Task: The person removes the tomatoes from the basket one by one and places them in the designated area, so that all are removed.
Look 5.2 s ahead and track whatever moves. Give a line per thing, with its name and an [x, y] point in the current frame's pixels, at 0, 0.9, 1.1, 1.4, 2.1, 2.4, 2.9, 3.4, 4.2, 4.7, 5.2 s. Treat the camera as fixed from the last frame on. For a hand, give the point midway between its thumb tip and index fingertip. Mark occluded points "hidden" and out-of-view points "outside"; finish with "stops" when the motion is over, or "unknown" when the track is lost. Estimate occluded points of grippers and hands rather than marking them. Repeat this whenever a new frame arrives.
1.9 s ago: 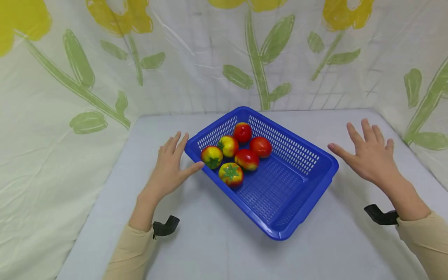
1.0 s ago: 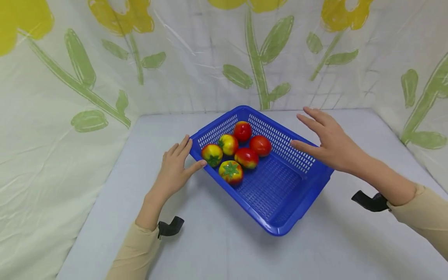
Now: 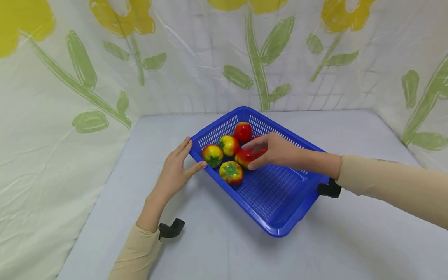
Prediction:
yellow-red tomato with green stem: [231, 173] [231, 173] [230, 172] [229, 173] [229, 172] [229, 173] [231, 171] [231, 166] [243, 156] [266, 152] [289, 148]
right hand: [243, 159] [229, 168] [228, 168] [228, 168] [227, 170] [227, 169] [229, 168] [230, 163] [241, 153] [264, 150] [288, 146]

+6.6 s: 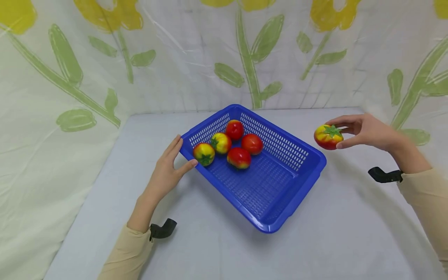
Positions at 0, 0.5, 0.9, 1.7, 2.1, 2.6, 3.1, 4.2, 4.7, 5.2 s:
yellow-red tomato with green stem: [328, 137] [319, 150] stops
right hand: [330, 135] [317, 150] [316, 150] [315, 150] [316, 149] [327, 136] [329, 126] [303, 122] [264, 125] [237, 147]

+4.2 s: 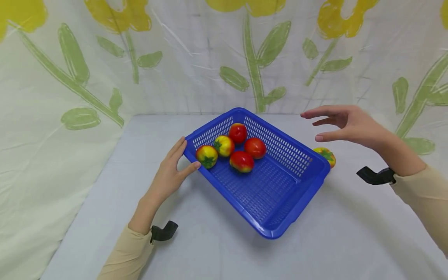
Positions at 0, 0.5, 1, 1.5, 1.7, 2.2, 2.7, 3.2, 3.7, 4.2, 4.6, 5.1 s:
red-yellow tomato with green stem: [242, 162] [242, 162] [242, 162] [242, 162] [240, 161] [239, 164] [239, 165] [238, 164] [237, 160] [235, 158] stops
right hand: [308, 127] [269, 129] [241, 150] [238, 157] [236, 158] [235, 160] [235, 163] [234, 162] [234, 157] [234, 154] stops

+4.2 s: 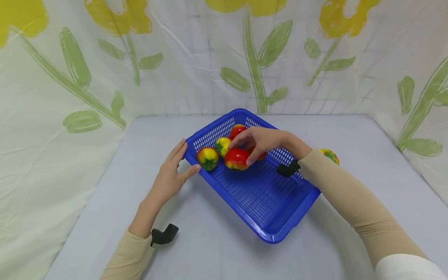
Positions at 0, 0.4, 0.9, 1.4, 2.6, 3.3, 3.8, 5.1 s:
red-yellow tomato with green stem: [237, 159] [236, 157] [237, 157] [237, 157] [239, 142] [250, 131] [264, 131] [324, 130]
right hand: [234, 156] [234, 154] [234, 155] [234, 154] [237, 139] [248, 127] [262, 128] [326, 127]

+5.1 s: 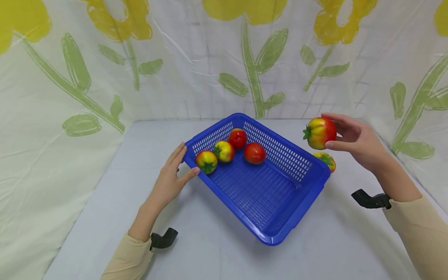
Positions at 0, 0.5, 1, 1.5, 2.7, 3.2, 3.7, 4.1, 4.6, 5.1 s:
red-yellow tomato with green stem: [321, 133] [357, 140] [364, 145] [362, 155] [355, 163] [353, 162] stops
right hand: [322, 131] [358, 138] [366, 143] [361, 151] [351, 162] stops

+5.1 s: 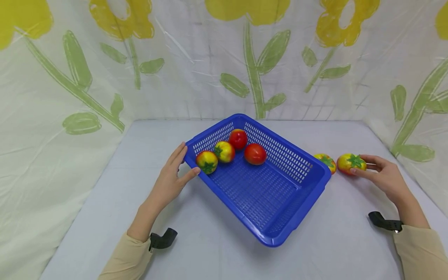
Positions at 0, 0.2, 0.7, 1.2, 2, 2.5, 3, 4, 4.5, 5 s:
right hand: [353, 164] [353, 164] [353, 164] [353, 164] [355, 161] [357, 159] [358, 158] [332, 140] [288, 118] [255, 130]

